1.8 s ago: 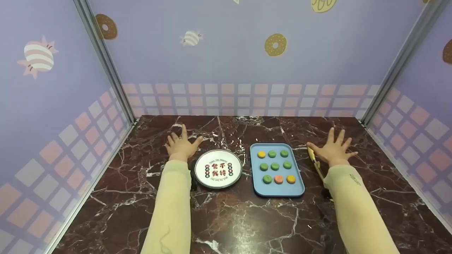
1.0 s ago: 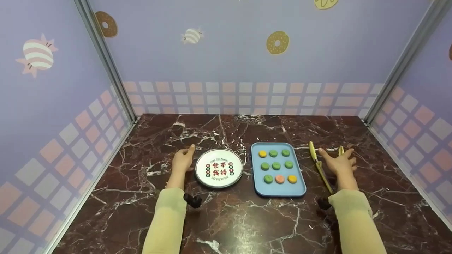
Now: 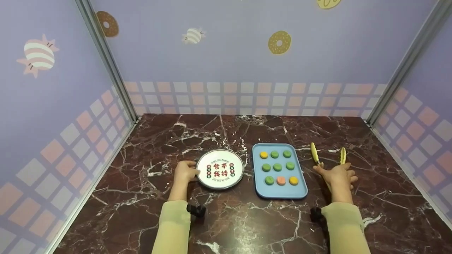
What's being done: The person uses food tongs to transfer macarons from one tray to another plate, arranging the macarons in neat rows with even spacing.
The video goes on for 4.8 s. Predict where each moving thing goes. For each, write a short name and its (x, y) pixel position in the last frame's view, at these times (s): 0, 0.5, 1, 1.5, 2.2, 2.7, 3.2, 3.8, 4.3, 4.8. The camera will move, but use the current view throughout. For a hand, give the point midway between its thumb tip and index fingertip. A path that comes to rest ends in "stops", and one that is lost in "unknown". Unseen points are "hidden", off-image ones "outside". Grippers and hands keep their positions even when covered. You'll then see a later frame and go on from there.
yellow food tongs: (330, 167) (330, 167) (330, 166) (333, 166) (330, 158) (310, 157) (295, 159) (287, 158) stops
right hand: (330, 163) (329, 166) (329, 167) (334, 168) (329, 160) (307, 158) (293, 159) (286, 160) stops

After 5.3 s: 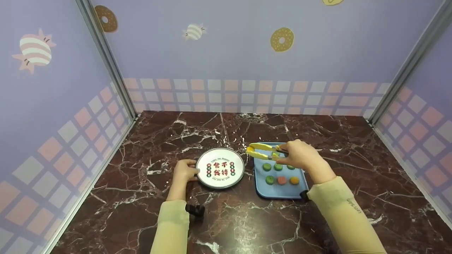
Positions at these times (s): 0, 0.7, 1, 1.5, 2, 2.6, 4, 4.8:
yellow food tongs: (274, 152) (245, 157) (241, 158) (234, 159) (234, 160) (234, 160) (275, 155) (298, 156)
yellow macaron: (251, 150) (222, 155) (217, 156) (211, 158) stops
right hand: (274, 153) (244, 156) (240, 160) (235, 162) (235, 164) (234, 164) (274, 155) (298, 156)

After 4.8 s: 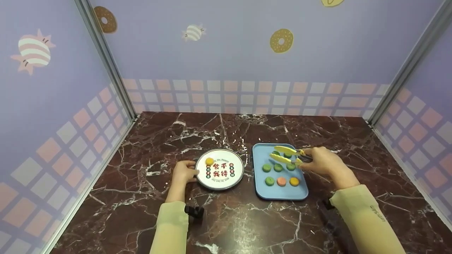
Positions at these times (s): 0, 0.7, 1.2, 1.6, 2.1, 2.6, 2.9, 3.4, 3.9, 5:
yellow food tongs: (298, 157) (298, 157) (298, 157) (296, 157) (287, 155) (270, 156) (261, 157) (247, 158) (242, 160) (242, 161)
green macaron: (275, 155) (275, 155) (275, 154) (272, 152) (262, 150) (245, 152) (236, 154) (223, 157) (219, 159) (218, 160)
right hand: (297, 157) (298, 160) (299, 161) (296, 157) (287, 155) (270, 157) (261, 160) (248, 160) (246, 163) (245, 164)

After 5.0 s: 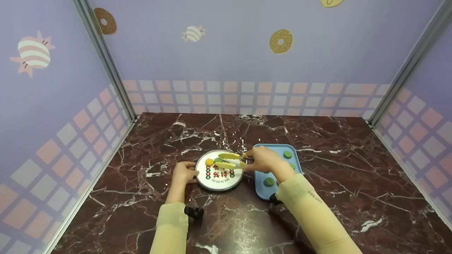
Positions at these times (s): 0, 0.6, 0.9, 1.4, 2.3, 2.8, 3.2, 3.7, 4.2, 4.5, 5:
yellow food tongs: (242, 162) (252, 162) (262, 160) (281, 158) (310, 157) (310, 157) (310, 157) (310, 157) (302, 155) (294, 154) (276, 154)
green macaron: (287, 155) (287, 155) (287, 155) (287, 155) (287, 155) (287, 155) (287, 154) (286, 154) (279, 151) (269, 150) (251, 152)
right hand: (245, 165) (255, 166) (262, 165) (281, 160) (308, 158) (310, 160) (311, 160) (311, 161) (302, 155) (293, 153) (276, 154)

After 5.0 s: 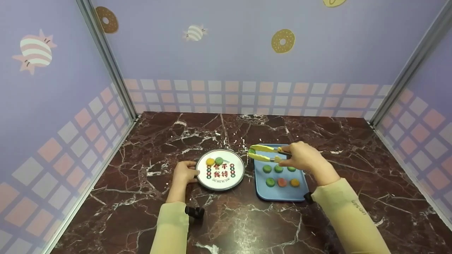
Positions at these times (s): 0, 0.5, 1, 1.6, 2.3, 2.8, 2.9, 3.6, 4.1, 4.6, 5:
yellow food tongs: (277, 155) (263, 157) (254, 159) (251, 161) (251, 162) (262, 162) (266, 163) (290, 167) stops
green macaron: (252, 152) (238, 154) (230, 157) (228, 160) stops
right hand: (277, 154) (262, 159) (257, 162) (254, 164) (255, 165) (263, 166) (264, 163) (289, 167) stops

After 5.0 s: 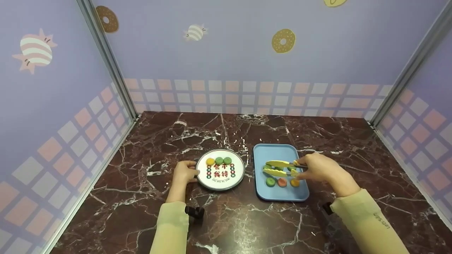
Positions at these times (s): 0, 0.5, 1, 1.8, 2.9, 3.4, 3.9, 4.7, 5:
yellow food tongs: (292, 169) (287, 166) (275, 164) (247, 166) (236, 167) (235, 167) (236, 168) (262, 165) (276, 165)
green macaron: (268, 167) (263, 165) (249, 163) (221, 165) (210, 167) stops
right hand: (292, 169) (288, 169) (275, 166) (247, 167) (237, 170) (236, 169) (238, 170) (261, 165) (276, 164)

